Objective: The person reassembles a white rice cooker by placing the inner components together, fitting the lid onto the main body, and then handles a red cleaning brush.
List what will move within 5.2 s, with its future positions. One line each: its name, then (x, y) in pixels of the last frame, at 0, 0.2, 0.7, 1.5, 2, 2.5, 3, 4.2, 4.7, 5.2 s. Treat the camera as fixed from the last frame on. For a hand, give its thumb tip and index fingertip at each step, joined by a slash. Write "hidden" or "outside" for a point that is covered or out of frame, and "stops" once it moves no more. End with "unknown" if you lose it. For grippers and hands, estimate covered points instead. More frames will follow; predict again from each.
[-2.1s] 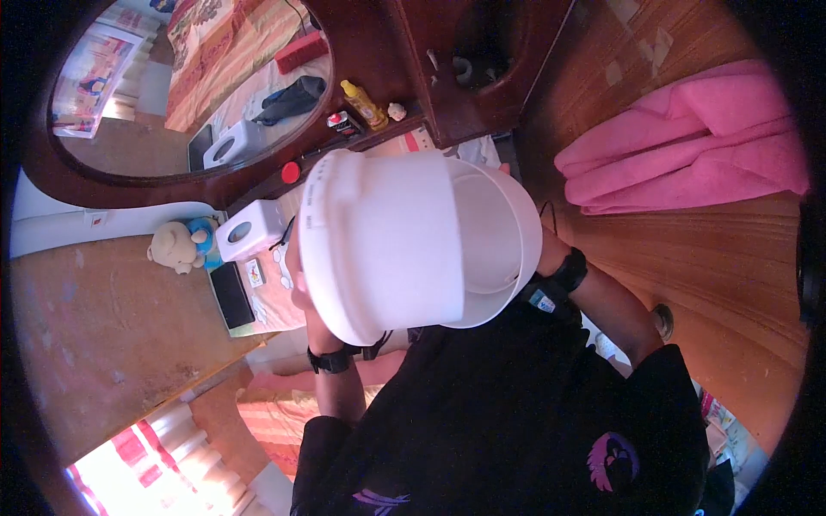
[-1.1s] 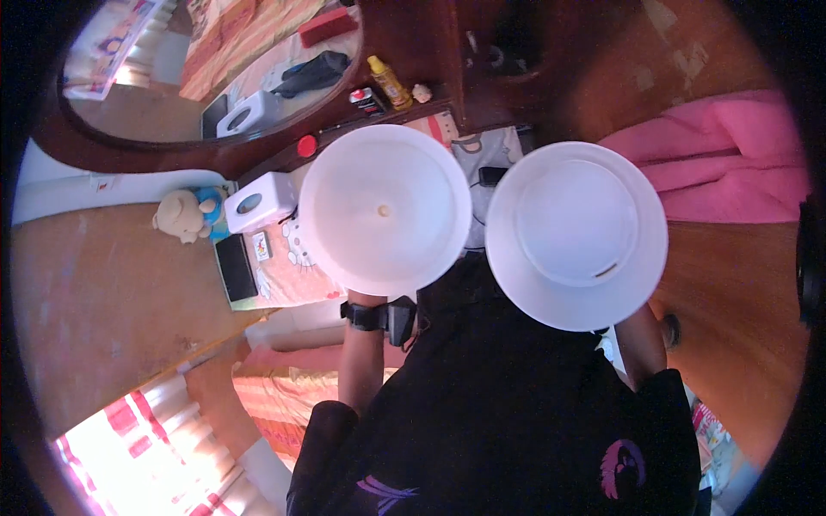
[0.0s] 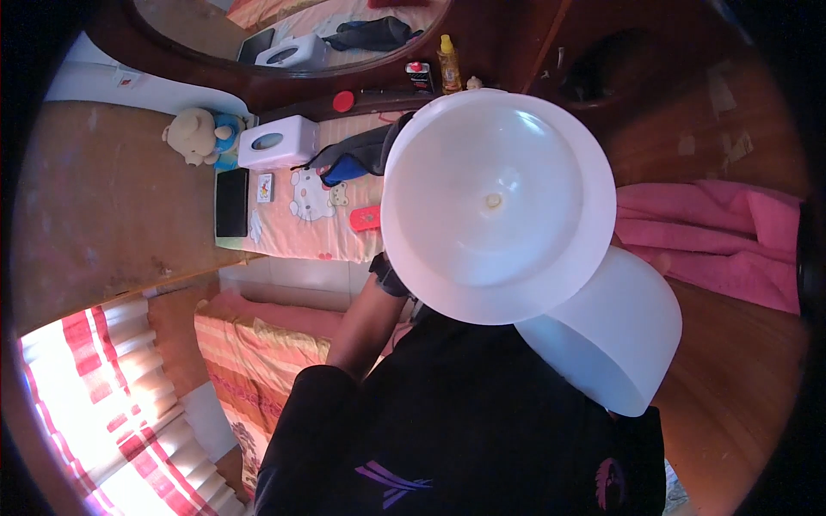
white round appliance base with inner tank: (497, 205) (508, 201) (500, 214) (453, 166) (481, 182) (504, 201) (527, 173) (509, 185) (511, 194) (501, 198)
left hand: (403, 164)/(452, 144) (375, 158)/(446, 136) (429, 211)/(443, 140) (418, 198)/(413, 148) (426, 202)/(427, 150) (382, 220)/(408, 172) (450, 215)/(426, 140) (490, 186)/(405, 137) (456, 173)/(412, 141) (397, 197)/(437, 118)
right hand: (681, 244)/(599, 235) (677, 243)/(597, 236) (671, 240)/(592, 237) (664, 250)/(598, 244) (664, 262)/(606, 253) unknown

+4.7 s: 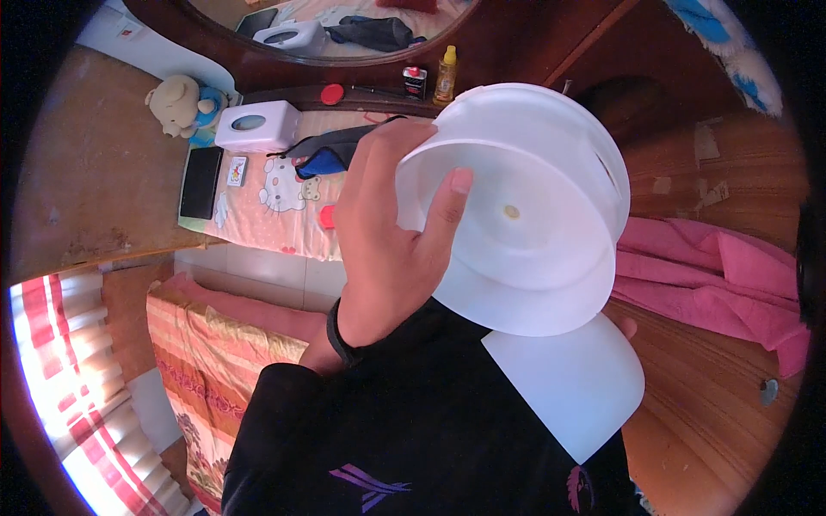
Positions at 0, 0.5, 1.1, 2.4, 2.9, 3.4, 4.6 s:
white round appliance base with inner tank: (514, 209) (516, 211) (514, 214) (471, 214) (499, 228) (526, 247) hidden
white translucent domed appliance cover: hidden hidden hidden (574, 327) (546, 292) (551, 283) (515, 220)
left hand: (463, 180)/(425, 140) (421, 192)/(461, 122) (408, 208)/(455, 115) (434, 308)/(378, 173) (473, 313)/(459, 212) (473, 321)/(482, 239) (442, 246)/(434, 206)

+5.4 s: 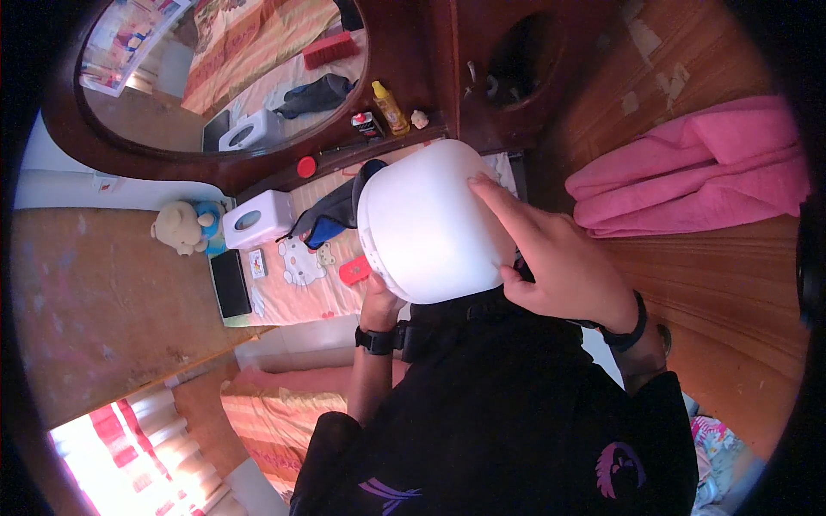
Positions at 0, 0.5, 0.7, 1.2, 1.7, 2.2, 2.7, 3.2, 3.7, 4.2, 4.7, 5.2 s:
white round appliance base with inner tank: (366, 236) (377, 245) (381, 246) (363, 249) (399, 249) (420, 239) (415, 243) (421, 236) (398, 231) (400, 226) (422, 215) (433, 219)
white translucent domed appliance cover: (439, 222) (438, 225) (440, 223) (439, 233) (455, 232) (483, 211) (474, 237) (476, 224) (452, 236) (453, 233) (479, 208) (496, 211)
left hand: (398, 273)/(398, 244) (385, 275)/(400, 230) (390, 271)/(400, 228) (386, 265)/(397, 224) (401, 265)/(415, 231) (446, 305)/(399, 175) (402, 273)/(426, 204) (429, 289)/(410, 186) (379, 215)/(426, 206) (389, 210)/(436, 196) (402, 230)/(424, 185) (461, 307)/(430, 176)
right hand: (508, 263)/(480, 177) (510, 269)/(487, 185) (513, 267)/(490, 187) (503, 304)/(464, 193) (507, 305)/(496, 164) (549, 270)/(518, 166) (513, 305)/(504, 173) (539, 243)/(490, 177) (508, 296)/(474, 184) (495, 298)/(479, 183) (514, 280)/(512, 155) (575, 196)/(496, 172)

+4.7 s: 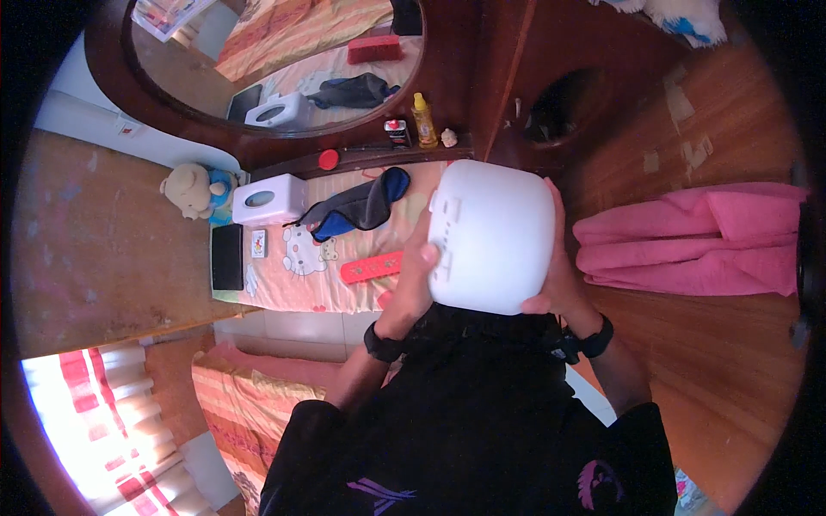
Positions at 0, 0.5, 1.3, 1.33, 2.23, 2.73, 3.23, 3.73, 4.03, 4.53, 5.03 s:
white round appliance base with inner tank: (444, 232) (457, 239) (452, 237) (452, 237) (433, 236) (404, 226) (422, 231) (424, 227) (427, 227) (458, 236) (433, 234)
white translucent domed appliance cover: (498, 237) (514, 243) (504, 240) (504, 240) (490, 243) (469, 239) (477, 234) (485, 236) (479, 249) (512, 236) (482, 249)
left hand: (426, 244)/(449, 204) (466, 326)/(462, 198) (429, 256)/(444, 201) (436, 264)/(444, 197) (424, 256)/(432, 210) (392, 213)/(432, 202) (399, 231)/(432, 210) (413, 221)/(446, 210) (413, 217)/(452, 214) (458, 289)/(452, 184) (422, 225)/(452, 211)
right hand: (518, 310)/(537, 194) (590, 244)/(519, 207) (532, 298)/(531, 187) (548, 287)/(528, 189) (540, 282)/(520, 192) (502, 318)/(509, 208) (480, 306)/(513, 190) (513, 322)/(553, 186) (506, 317)/(514, 228) (575, 226)/(512, 207) (500, 320)/(522, 212)

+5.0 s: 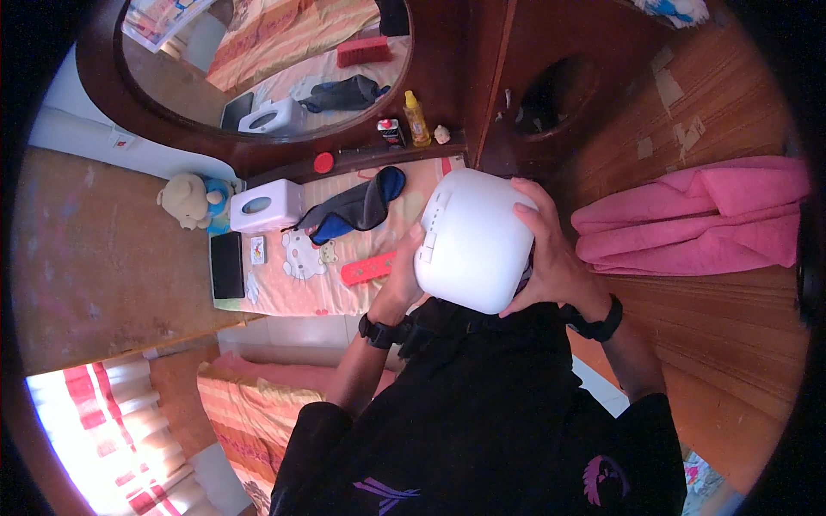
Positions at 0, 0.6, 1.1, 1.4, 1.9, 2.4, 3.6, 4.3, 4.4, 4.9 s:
white round appliance base with inner tank: (430, 230) (411, 225) (413, 227) (447, 224) (416, 228) (439, 223) (421, 226) (416, 224) (416, 222) (462, 227)
white translucent domed appliance cover: (480, 241) (472, 228) (472, 241) (495, 226) (476, 236) (491, 221) (481, 240) (474, 240) (471, 246) (507, 223)
left hand: (419, 220)/(448, 205) (403, 222)/(435, 194) (399, 220)/(442, 211) (437, 255)/(436, 188) (402, 221)/(443, 207) (422, 255)/(425, 193) (410, 217)/(452, 209) (404, 209)/(447, 202) (407, 210)/(450, 206) (462, 260)/(447, 190)
right hand: (503, 312)/(518, 201) (517, 249)/(524, 184) (506, 307)/(503, 210) (540, 253)/(521, 182) (512, 304)/(518, 198) (535, 252)/(513, 186) (493, 307)/(535, 189) (510, 316)/(507, 208) (510, 306)/(493, 223) (560, 212)/(508, 192)

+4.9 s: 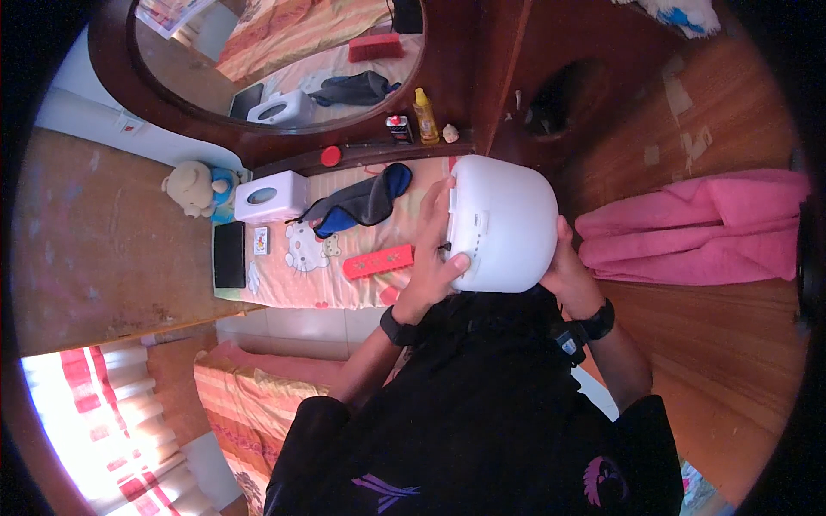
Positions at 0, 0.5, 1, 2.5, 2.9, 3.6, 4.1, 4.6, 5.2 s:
white round appliance base with inner tank: (467, 226) (431, 232) (418, 231) (437, 228) (436, 220) (408, 214) (403, 213) (422, 198) (471, 214)
white translucent domed appliance cover: (512, 224) (476, 258) (468, 258) (487, 234) (485, 222) (472, 228) (466, 229) (480, 223) (517, 218)
left hand: (467, 258)/(454, 188) (426, 209)/(463, 213) (422, 211)/(463, 211) (433, 228)/(449, 198) (416, 216)/(454, 200) (398, 201)/(450, 187) (401, 185)/(451, 183) (403, 189)/(448, 186) (481, 285)/(459, 164)
right hand: (566, 217)/(515, 194) (508, 320)/(497, 228) (501, 317)/(484, 259) (505, 310)/(536, 181) (514, 274)/(533, 174) (520, 294)/(498, 198) (504, 286)/(487, 217) (494, 294)/(534, 198) (579, 220)/(519, 201)

